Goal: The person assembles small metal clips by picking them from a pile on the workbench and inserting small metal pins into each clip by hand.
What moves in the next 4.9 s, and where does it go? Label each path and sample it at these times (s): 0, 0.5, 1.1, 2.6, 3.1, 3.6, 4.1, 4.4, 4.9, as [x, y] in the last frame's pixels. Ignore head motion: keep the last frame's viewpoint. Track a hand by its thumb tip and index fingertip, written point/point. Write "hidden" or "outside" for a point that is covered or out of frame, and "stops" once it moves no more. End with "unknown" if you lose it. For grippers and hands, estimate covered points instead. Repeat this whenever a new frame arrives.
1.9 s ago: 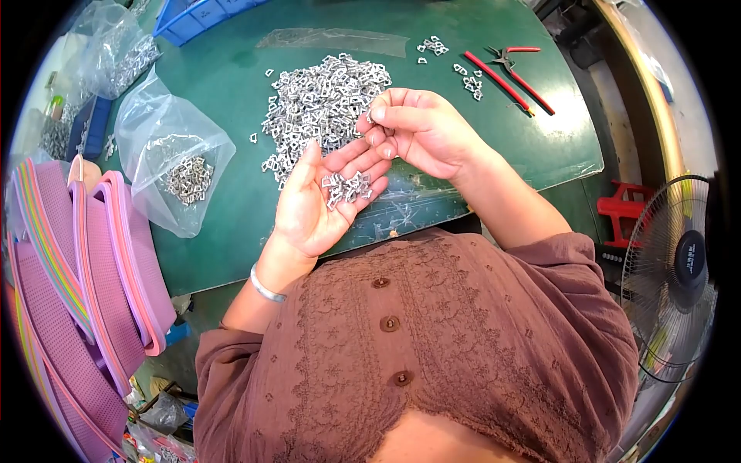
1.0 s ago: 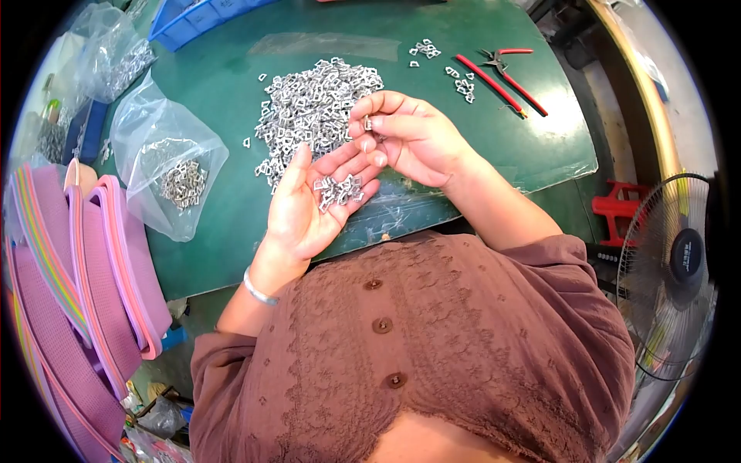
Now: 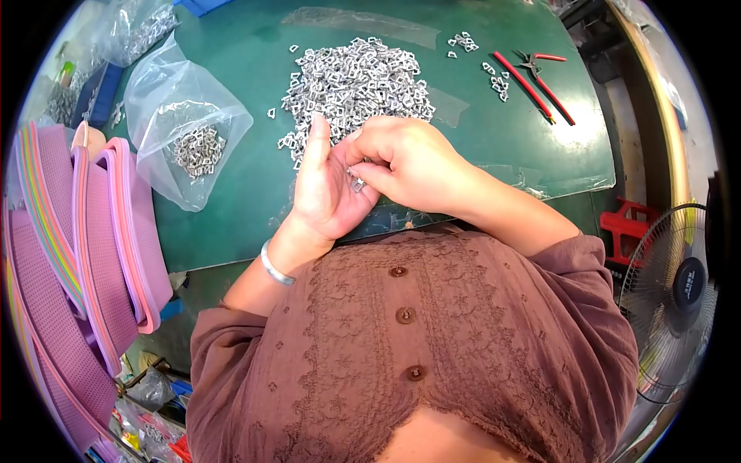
handful of small metal clips: [358, 183] [369, 166] [367, 165] [372, 169] [372, 167] [371, 167] [377, 174] [375, 174] [370, 171]
small bunch of metal clips: hidden hidden hidden hidden hidden [430, 124] [432, 133] [433, 138] [433, 147]
left hand: [312, 117]/[392, 131] [310, 115]/[389, 118] [314, 112]/[388, 119] [318, 115]/[392, 124] [321, 115]/[391, 124] [322, 110]/[395, 119] [337, 113]/[407, 128] [331, 115]/[404, 130] [330, 113]/[400, 129]
right hand: [361, 170]/[350, 162] [389, 122]/[385, 117] [397, 153]/[384, 143] [398, 154]/[393, 150] [396, 152]/[395, 146] [430, 125]/[414, 118] [402, 160]/[389, 151] [406, 147]/[400, 144] [408, 184]/[400, 171]

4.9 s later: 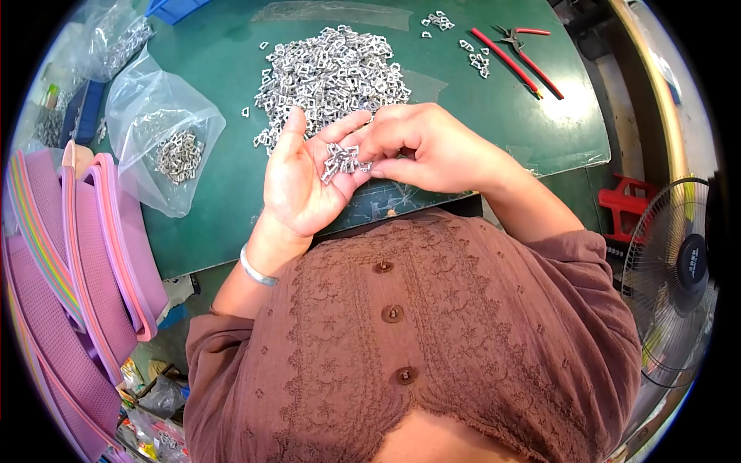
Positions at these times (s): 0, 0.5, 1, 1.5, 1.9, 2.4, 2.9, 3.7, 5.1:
small bunch of metal clips: [405, 130] [406, 138] [403, 132] [399, 125] [396, 119] hidden hidden [407, 128] [391, 155]
left hand: [297, 107]/[372, 115] [294, 108]/[369, 115] [304, 106]/[376, 116] [304, 108]/[379, 118] [301, 108]/[380, 118] [306, 107]/[383, 125] [331, 121]/[373, 129] [312, 113]/[378, 122] [304, 112]/[367, 119]
right hand: [382, 172]/[372, 158] [380, 152]/[375, 151] [378, 149]/[357, 146] [371, 150]/[355, 144] [395, 116]/[382, 110] [379, 167]/[363, 160] [383, 141]/[368, 133] [379, 138]/[365, 140] [368, 171]/[372, 162]

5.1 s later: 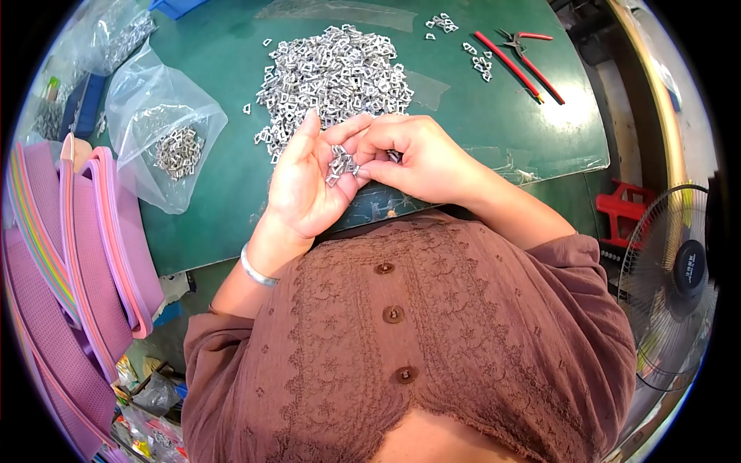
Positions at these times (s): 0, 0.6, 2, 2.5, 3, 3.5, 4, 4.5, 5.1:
handful of small metal clips: [342, 164] [338, 164] [338, 162] [340, 170] [340, 165] [339, 163] [335, 163] [337, 169] [323, 174]
small bunch of metal clips: [394, 155] [401, 130] [383, 140] [381, 140] [388, 132] [395, 124] [403, 115] [369, 139] hidden
left hand: [307, 110]/[370, 119] [304, 110]/[369, 117] [300, 111]/[367, 113] [301, 110]/[372, 117] [302, 108]/[374, 110] [303, 111]/[368, 104] [298, 112]/[363, 103] [297, 112]/[363, 109] [295, 125]/[344, 120]
right hand: [370, 170]/[375, 162] [385, 145]/[385, 142] [383, 135]/[378, 128] [355, 152]/[344, 144] [371, 136]/[363, 132] [377, 127]/[370, 117] [382, 127]/[377, 121] [345, 149]/[329, 140] [329, 124]/[331, 124]

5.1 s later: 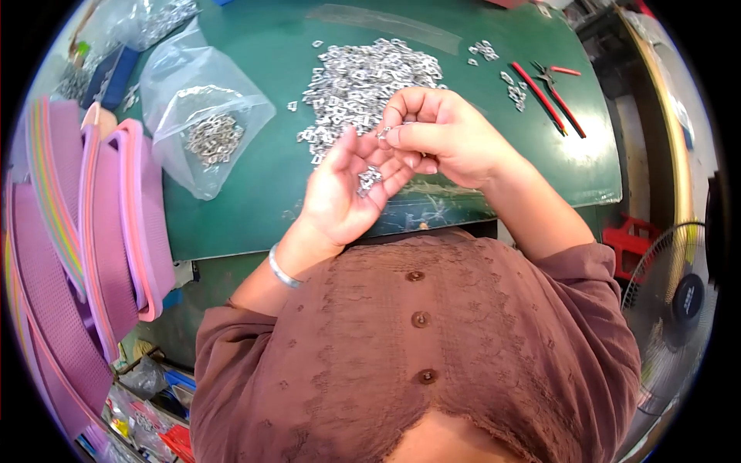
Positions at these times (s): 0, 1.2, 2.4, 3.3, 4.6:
handful of small metal clips: [368, 179] [350, 172] [372, 164] [384, 167] [391, 173]
left hand: [346, 128]/[394, 131] [319, 126]/[360, 108] [347, 117]/[391, 110] [359, 117]/[407, 114] [354, 116]/[413, 115]
right hand: [388, 133]/[390, 133] [406, 118]/[390, 129] [440, 141]/[428, 133] [436, 150]/[439, 125] [418, 166]/[408, 157]

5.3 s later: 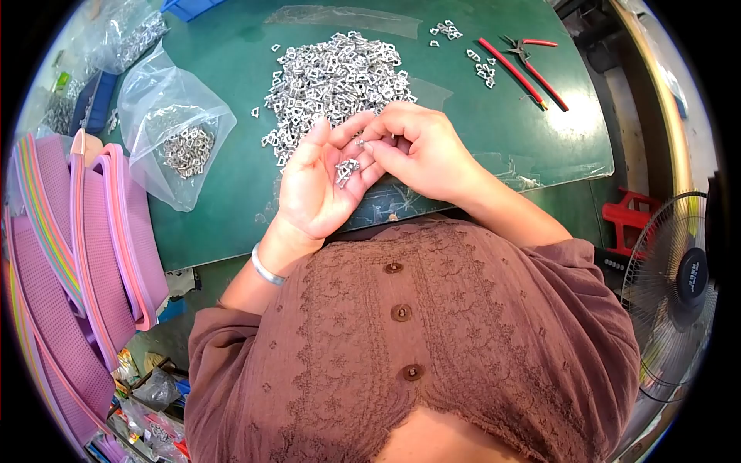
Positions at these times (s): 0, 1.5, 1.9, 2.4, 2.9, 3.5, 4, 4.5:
left hand: [321, 114]/[372, 116] [344, 131]/[371, 133] [350, 135]/[373, 132] [355, 136]/[371, 133] [360, 139]/[370, 132] [358, 140]/[368, 133] [342, 132]/[365, 133] [344, 132]/[367, 135]
right hand: [371, 148]/[368, 141] [375, 143]/[372, 132] [378, 143]/[372, 134] [380, 142]/[373, 131] [381, 144]/[373, 131] [381, 147]/[375, 135] [387, 129]/[377, 121] [387, 129]/[375, 121]

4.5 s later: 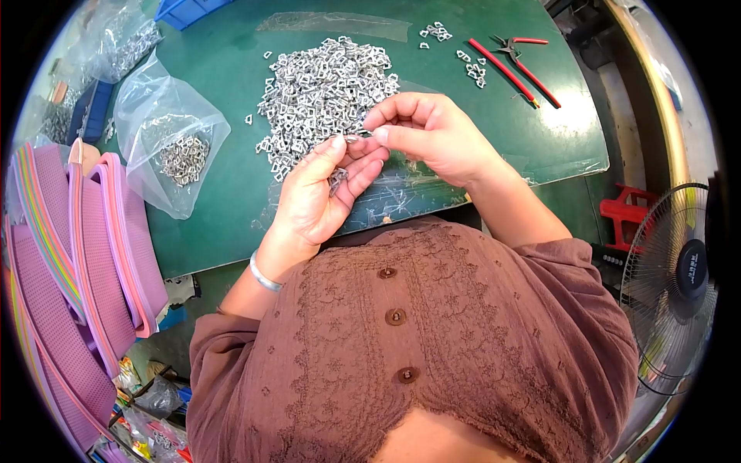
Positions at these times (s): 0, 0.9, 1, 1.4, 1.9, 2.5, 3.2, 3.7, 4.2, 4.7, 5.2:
single D-shaped metal clip: [355, 137] [357, 145] [357, 144] [357, 142] [360, 143] [384, 125] hidden hidden hidden hidden hidden
single D-shaped metal clip: hidden hidden hidden hidden hidden hidden [341, 170] [352, 147] [359, 149] [358, 147] [336, 127]
left hand: [335, 137]/[358, 139] [341, 139]/[349, 143] [343, 139]/[350, 142] [343, 139]/[348, 142] [342, 142]/[353, 142] [308, 128]/[354, 126] [301, 126]/[365, 118] [332, 139]/[356, 147] [342, 144]/[357, 150] [342, 145]/[354, 151] [318, 160]/[325, 129]
right hand: [376, 132]/[365, 125] [368, 151]/[361, 142] [369, 146]/[363, 139] [370, 146]/[363, 140] [367, 148]/[362, 138] [392, 118]/[391, 114] [354, 173]/[346, 163] [364, 146]/[358, 144] [365, 154]/[357, 144] [363, 152]/[358, 145] [343, 132]/[340, 129]

